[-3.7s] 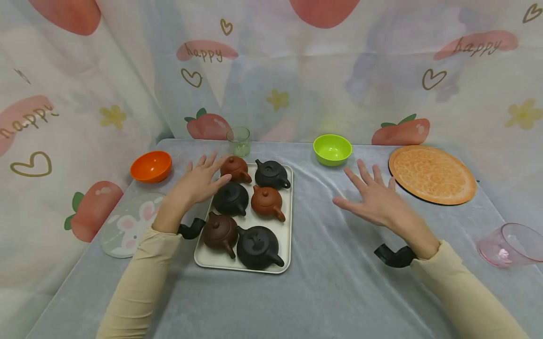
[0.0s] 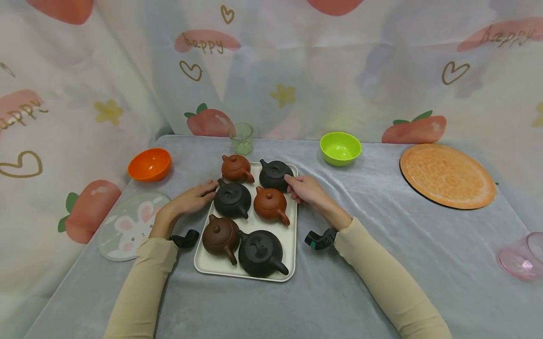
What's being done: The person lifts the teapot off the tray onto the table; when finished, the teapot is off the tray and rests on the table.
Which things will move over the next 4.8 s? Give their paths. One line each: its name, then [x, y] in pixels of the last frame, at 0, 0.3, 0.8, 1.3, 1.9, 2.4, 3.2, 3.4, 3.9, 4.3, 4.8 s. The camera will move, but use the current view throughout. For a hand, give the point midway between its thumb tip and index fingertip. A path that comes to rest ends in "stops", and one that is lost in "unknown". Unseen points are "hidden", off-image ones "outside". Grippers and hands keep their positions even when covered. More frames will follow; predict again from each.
small black teapot: [276, 175] [277, 175] [277, 175] [288, 174] [302, 176] [315, 178] [331, 181] [329, 181] [326, 181] stops
right hand: [288, 185] [291, 184] [292, 183] [304, 182] [318, 185] [333, 188] [350, 192] [348, 191] [343, 191] stops

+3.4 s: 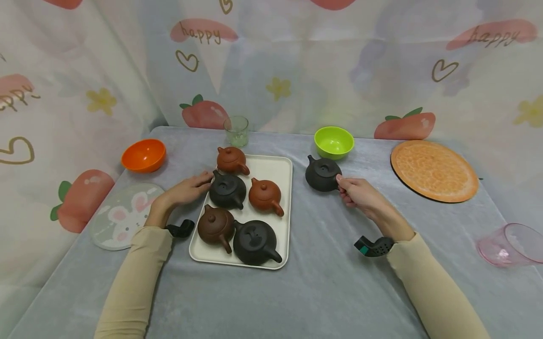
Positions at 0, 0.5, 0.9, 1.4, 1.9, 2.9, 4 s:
right hand: [341, 185] [336, 185] [336, 183] [336, 183] [338, 184] [336, 180] [295, 206]

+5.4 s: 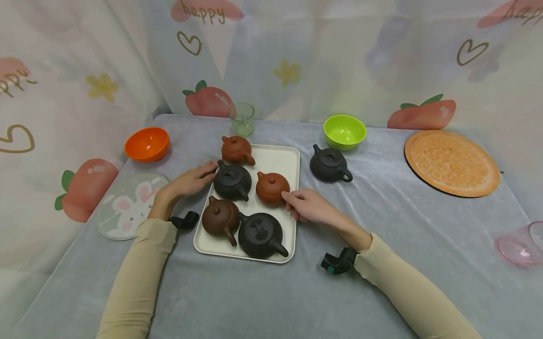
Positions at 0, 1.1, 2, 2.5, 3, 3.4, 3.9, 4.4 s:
red clay teapot: [272, 188] [274, 190] [280, 187] [290, 188] [302, 190] [312, 191] [317, 192] [325, 195]
right hand: [287, 205] [291, 205] [299, 202] [310, 204] [323, 205] [333, 207] [339, 209] [346, 212]

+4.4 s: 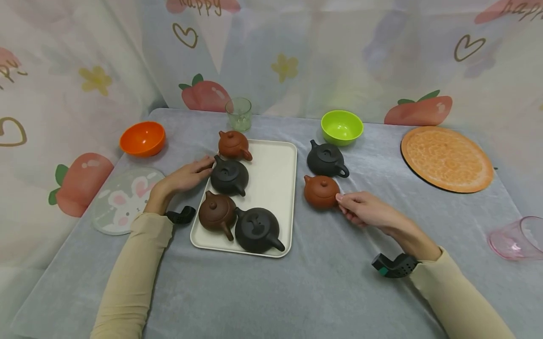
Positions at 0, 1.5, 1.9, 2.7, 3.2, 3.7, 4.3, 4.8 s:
right hand: [343, 208] [348, 208] [347, 208] [351, 202] [342, 209] [315, 229] [286, 243] [273, 249]

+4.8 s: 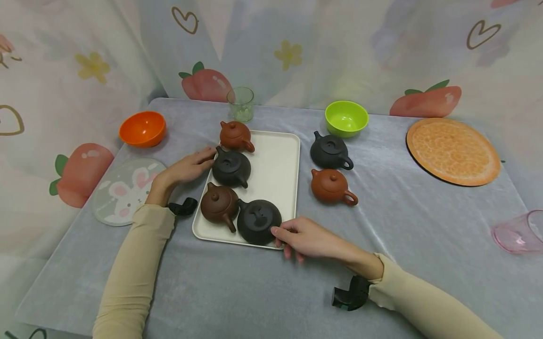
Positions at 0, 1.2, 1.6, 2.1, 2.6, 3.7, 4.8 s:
large black teapot: [260, 221] [260, 221] [259, 220] [266, 219] [269, 220] [287, 220] [301, 223]
right hand: [276, 243] [279, 241] [279, 242] [286, 241] [291, 242] [311, 245] [326, 247]

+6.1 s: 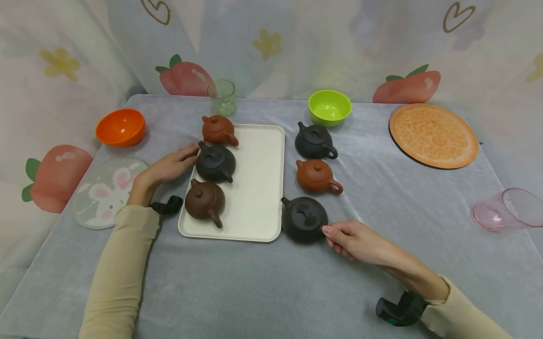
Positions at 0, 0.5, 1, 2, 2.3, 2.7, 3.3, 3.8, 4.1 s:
right hand: [330, 242] [336, 242] [340, 242] [340, 240] [344, 235] [342, 213] [309, 185] [281, 169] [269, 164]

